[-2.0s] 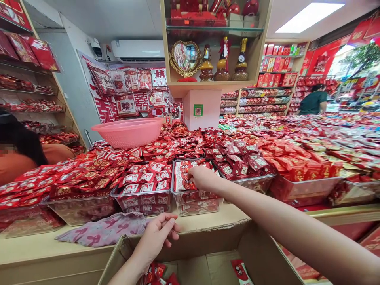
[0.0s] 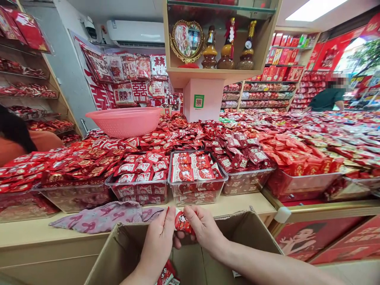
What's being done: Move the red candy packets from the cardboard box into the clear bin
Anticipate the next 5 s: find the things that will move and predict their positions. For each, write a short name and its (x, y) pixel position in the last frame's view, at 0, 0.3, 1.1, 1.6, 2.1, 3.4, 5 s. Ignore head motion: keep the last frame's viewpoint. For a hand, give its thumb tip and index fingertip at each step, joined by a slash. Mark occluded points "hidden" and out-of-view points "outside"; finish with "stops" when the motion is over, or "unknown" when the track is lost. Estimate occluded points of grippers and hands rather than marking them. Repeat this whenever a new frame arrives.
red and white candy packet: (182, 222) (183, 216) (205, 171) (202, 173) (206, 169) hidden (203, 174)
red and white candy packet: (182, 176) (182, 176) (182, 176) (182, 176) hidden (195, 188) (182, 175)
left hand: (177, 207)/(180, 223) (171, 205)/(179, 217) (164, 202)/(170, 208) (165, 202)/(172, 208) (198, 190)/(202, 175) (187, 176)/(188, 190) (158, 196)/(161, 203)
right hand: (185, 207)/(185, 222) (189, 205)/(191, 211) (210, 168)/(206, 165) (207, 169)/(204, 169) (203, 173)/(204, 167) (198, 170)/(205, 184) (182, 207)/(178, 211)

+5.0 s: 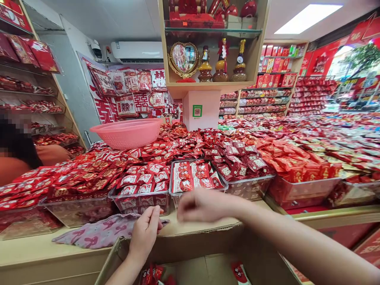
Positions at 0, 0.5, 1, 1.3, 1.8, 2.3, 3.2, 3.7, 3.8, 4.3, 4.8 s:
red and white candy packet: hidden hidden (168, 284) (185, 239) (183, 238) (180, 234) (179, 229) (184, 204) (196, 169) (207, 157) (209, 163)
left hand: (160, 208)/(164, 215) (162, 214)/(165, 221) (156, 211)/(164, 219) (177, 221)/(183, 230) (176, 221)/(178, 234) (173, 219)/(174, 231) (169, 215)/(170, 225) (159, 207)/(163, 210) (157, 205)/(160, 209) (163, 210)/(164, 220) (163, 212)/(162, 222)

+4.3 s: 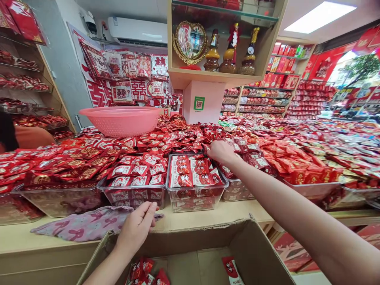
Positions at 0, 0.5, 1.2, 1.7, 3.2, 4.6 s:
red and white candy packet: (207, 152) (209, 158) (209, 158) (210, 160) (209, 162) (213, 168)
right hand: (212, 150)/(212, 149) (210, 154)/(213, 150) (211, 153)/(215, 150) (213, 173)/(218, 167) (209, 160)/(208, 161) outside

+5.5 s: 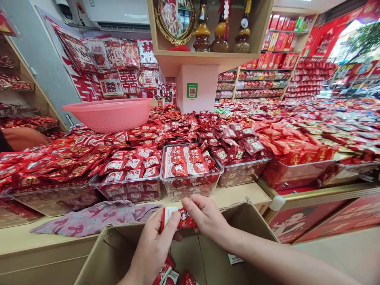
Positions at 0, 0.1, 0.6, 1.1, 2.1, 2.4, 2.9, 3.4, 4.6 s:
red and white candy packet: (179, 218) (174, 227) (177, 232) (213, 155) (209, 161) stops
left hand: (177, 212)/(182, 213) (175, 213)/(180, 217) (174, 209)/(173, 226) (145, 194)/(145, 202) (152, 201)/(152, 211) (152, 202)/(153, 211) (152, 204)/(152, 212) (154, 202)/(155, 209) (184, 227)/(185, 221)
right hand: (183, 202)/(190, 215) (178, 211)/(190, 223) (180, 224)/(189, 234) (219, 152)/(225, 164) (214, 160)/(217, 163) (211, 154)/(212, 156) unknown

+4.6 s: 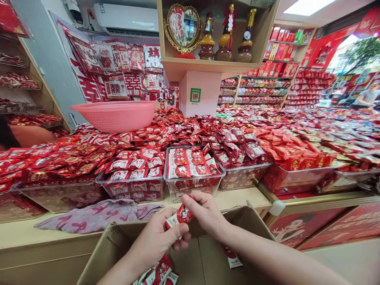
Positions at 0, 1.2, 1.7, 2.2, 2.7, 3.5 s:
red and white candy packet: (179, 218) (194, 137) (193, 141) (180, 144) (175, 149) (175, 150)
left hand: (189, 224)/(188, 220) (159, 202)/(161, 204) stops
right hand: (183, 198)/(189, 212) (197, 140)/(194, 140) (193, 144)/(194, 143) (186, 140)/(181, 139) (182, 148)/(178, 149) (178, 151)/(173, 148)

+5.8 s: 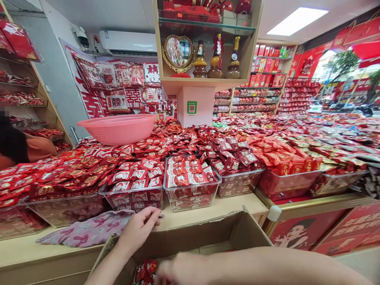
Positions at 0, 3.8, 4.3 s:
left hand: (157, 212)/(161, 216) (158, 214)/(159, 221) (163, 215)/(171, 222)

